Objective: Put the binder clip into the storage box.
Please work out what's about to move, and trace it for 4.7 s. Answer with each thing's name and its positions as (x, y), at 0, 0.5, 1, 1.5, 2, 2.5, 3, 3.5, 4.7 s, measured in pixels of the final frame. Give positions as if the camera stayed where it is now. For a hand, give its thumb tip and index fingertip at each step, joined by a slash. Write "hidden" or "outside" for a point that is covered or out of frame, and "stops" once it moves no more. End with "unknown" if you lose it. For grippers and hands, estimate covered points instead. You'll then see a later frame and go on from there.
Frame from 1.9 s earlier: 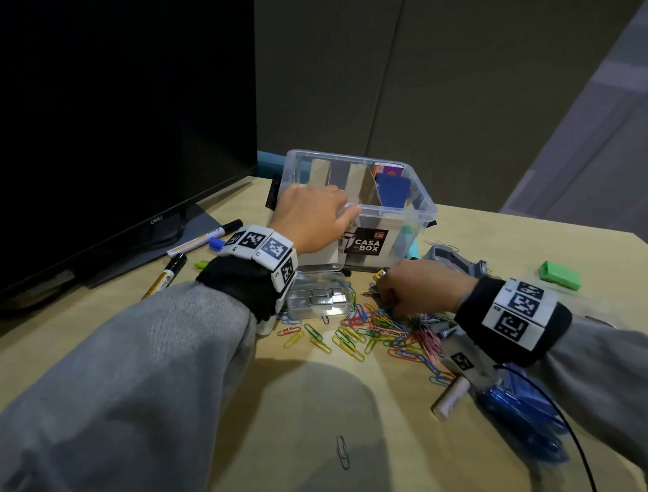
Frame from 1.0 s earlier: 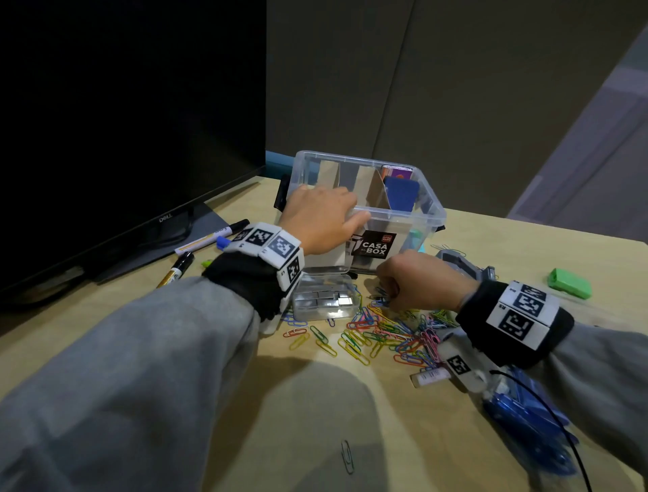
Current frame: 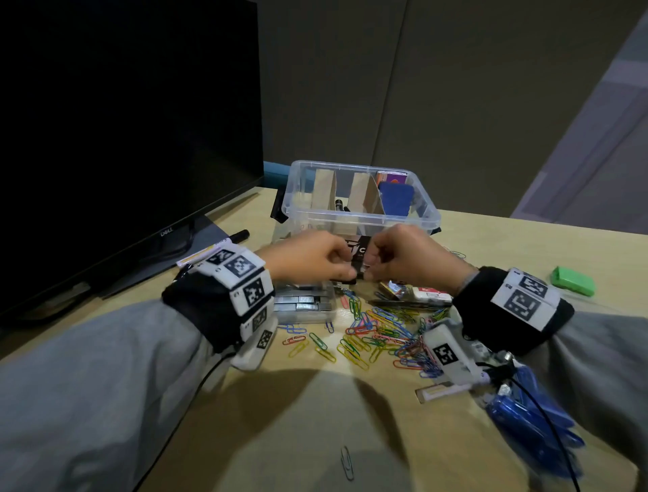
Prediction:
strip of staples: (359, 274) (334, 249) (312, 258) (322, 268) (325, 273) (333, 263) (328, 263) (312, 284) (311, 292)
short strip of staples: hidden hidden hidden hidden (341, 281) (343, 260) (331, 265) (315, 283) (315, 293)
left hand: (358, 275)/(354, 262) (337, 241)/(333, 246) (315, 248)/(315, 250) (319, 262)/(323, 258) (316, 270)/(327, 266) (327, 264)/(333, 257) (325, 260)/(321, 248) (310, 277)/(310, 271) (307, 283)/(309, 282)
right hand: (365, 276)/(369, 268) (355, 276)/(352, 274) (330, 286)/(335, 279) (358, 292)/(359, 291) (352, 288)/(354, 289) (348, 257)/(345, 256) (328, 258)/(324, 257) (313, 280)/(309, 274) (320, 291)/(315, 286)

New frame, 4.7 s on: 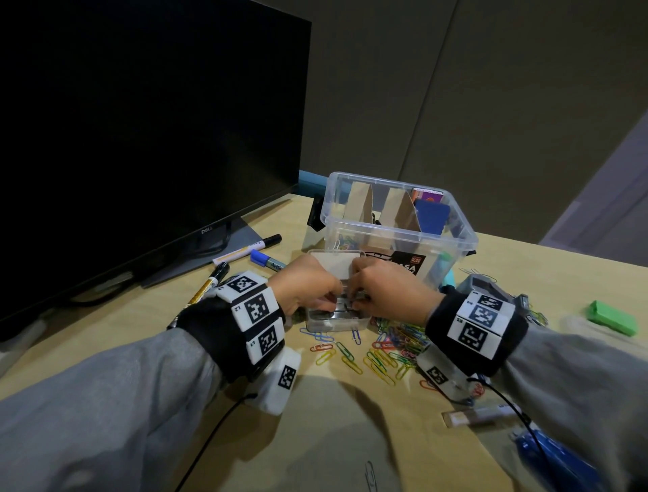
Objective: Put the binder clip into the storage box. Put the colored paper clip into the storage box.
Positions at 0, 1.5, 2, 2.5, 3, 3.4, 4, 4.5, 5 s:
white marker with black cap: (486, 415) (486, 415) (486, 432) (492, 429) (497, 427) stops
bunch of colored paper clips: hidden hidden hidden hidden hidden hidden (406, 346) (410, 329) (361, 205)
left hand: (339, 293)/(340, 292) (411, 222)/(387, 241) (409, 228)/(393, 237) (351, 258)/(347, 209) (384, 310)/(389, 280) (401, 349)/(408, 315) (400, 355)/(412, 340) (415, 332)/(413, 322) (366, 194)/(364, 190)
right hand: (351, 302)/(345, 296) (459, 336)/(457, 313) (410, 336)/(408, 306) (372, 488)/(347, 337) (396, 402)/(385, 321) (448, 241)/(449, 245) (429, 221)/(425, 232) stops

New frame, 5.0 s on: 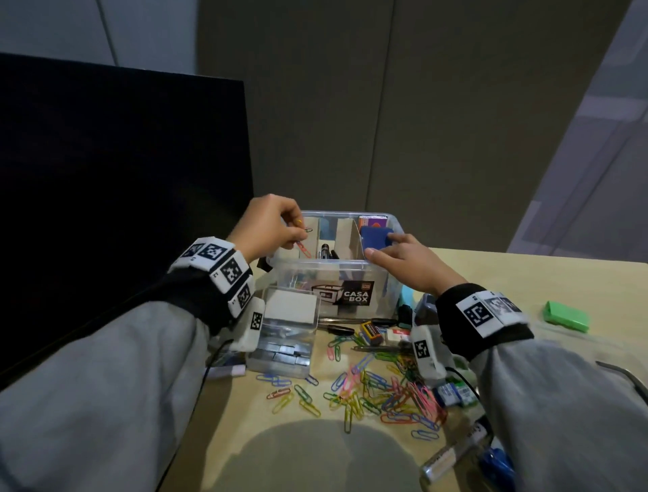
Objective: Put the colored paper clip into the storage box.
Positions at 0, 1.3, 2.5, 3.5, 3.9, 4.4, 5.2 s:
bunch of colored paper clips: hidden (386, 383) (340, 272) hidden hidden hidden hidden
left hand: (307, 232)/(303, 229) (357, 412)/(391, 376) (359, 288)/(358, 279) (318, 228)/(314, 219) (333, 393)/(378, 385) (383, 470)/(424, 427) (377, 400)/(367, 359)

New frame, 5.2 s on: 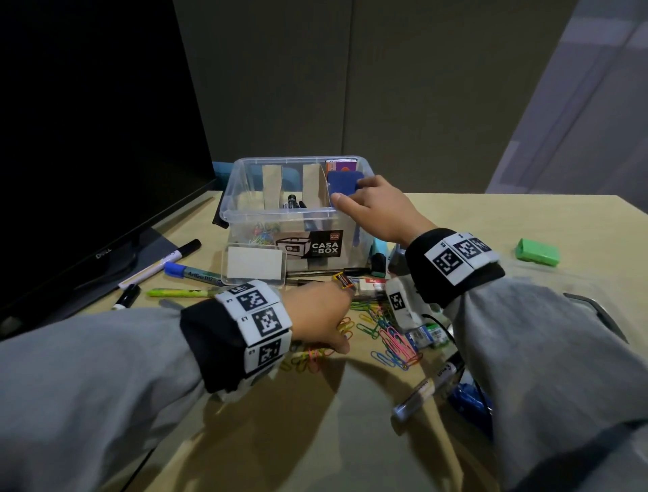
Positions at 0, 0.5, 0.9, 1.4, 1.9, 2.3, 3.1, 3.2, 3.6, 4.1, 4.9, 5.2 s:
bunch of colored paper clips: (346, 325) (351, 321) (351, 306) (255, 189) hidden hidden hidden hidden hidden hidden hidden hidden
bunch of colored paper clips: hidden hidden hidden hidden hidden hidden (332, 331) (333, 320) (298, 273) (255, 189) hidden hidden
left hand: (350, 350)/(339, 310) (351, 330)/(347, 317) (361, 316)/(353, 303) (268, 178)/(257, 175) (309, 215)/(301, 209) (311, 388)/(331, 319) (331, 338)/(331, 330) (336, 329)/(335, 319) (327, 265)/(325, 258) (266, 183)/(260, 182) (284, 357)/(308, 303) (301, 331)/(310, 307)

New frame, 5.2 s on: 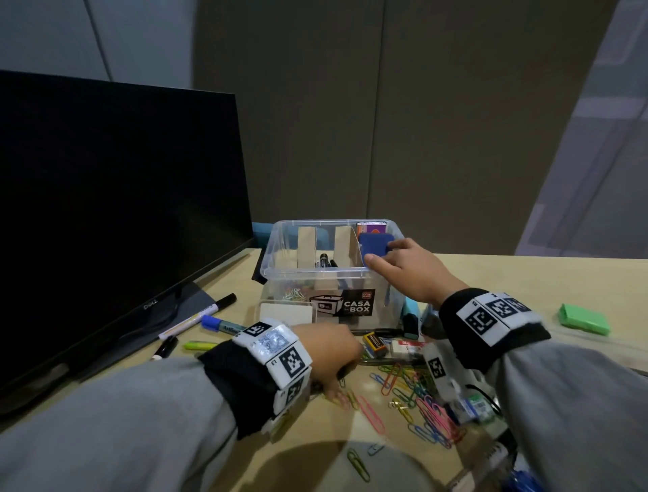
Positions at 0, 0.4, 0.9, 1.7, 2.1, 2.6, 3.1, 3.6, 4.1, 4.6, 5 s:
silver pen: (392, 362) (392, 362) (392, 362) (392, 362) (392, 362) (392, 362) (383, 359) (386, 356) (354, 367) (336, 380) (334, 379)
bunch of colored paper clips: (341, 381) (346, 384) (351, 372) hidden hidden hidden hidden hidden hidden hidden hidden
left hand: (332, 395)/(341, 369) (335, 382)/(340, 377) (345, 369)/(350, 367) (305, 251)/(301, 237) (301, 247)/(305, 249) (301, 246)/(307, 252) (302, 246)/(308, 252) (303, 246)/(308, 253) (303, 246)/(308, 253) (303, 246)/(308, 252) (295, 243)/(305, 243)
right hand: (366, 256)/(376, 282) (366, 255)/(377, 281) (366, 254)/(379, 283) (365, 255)/(372, 276) (380, 276)/(385, 276) (438, 446)/(414, 370) (401, 361)/(395, 352) (434, 376)/(428, 359) (385, 381)/(387, 358) (375, 385)/(355, 357) (378, 371)/(362, 359)

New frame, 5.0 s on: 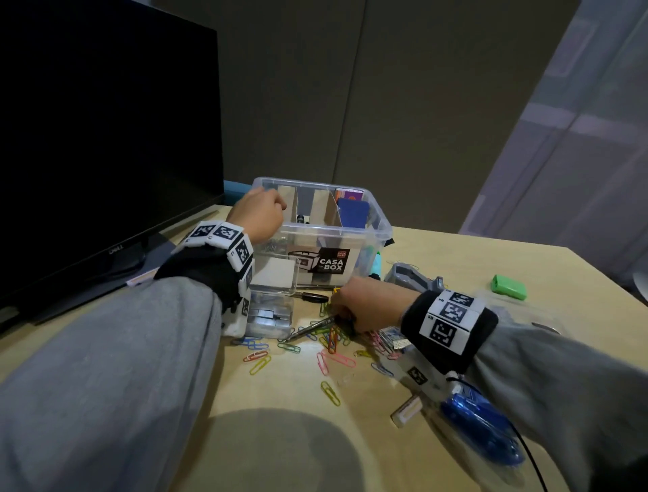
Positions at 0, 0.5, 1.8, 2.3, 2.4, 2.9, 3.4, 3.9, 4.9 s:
white marker with black cap: (410, 409) (410, 409) (410, 409) (410, 409) (386, 395) (393, 388) (401, 378) stops
silver pen: (309, 328) (317, 322) (317, 322) (298, 332) stops
bunch of colored paper clips: (338, 327) (350, 263) hidden hidden hidden hidden hidden hidden hidden
bunch of colored paper clips: hidden hidden hidden hidden hidden (326, 343) (330, 237) hidden hidden
left hand: (277, 200)/(285, 203) (264, 212)/(270, 186) (266, 217)/(259, 178) (267, 215)/(260, 180) (268, 215)/(261, 180) (267, 215)/(262, 178) (267, 214)/(259, 176) (267, 216)/(257, 176) (267, 213)/(264, 178)
right hand: (348, 322)/(333, 312) (347, 254)/(343, 247) (326, 257)/(327, 259) (321, 391)/(319, 314) (321, 392)/(313, 315) (329, 338)/(315, 333) (326, 243)/(324, 241) (273, 200)/(272, 208) (316, 318)/(307, 317)

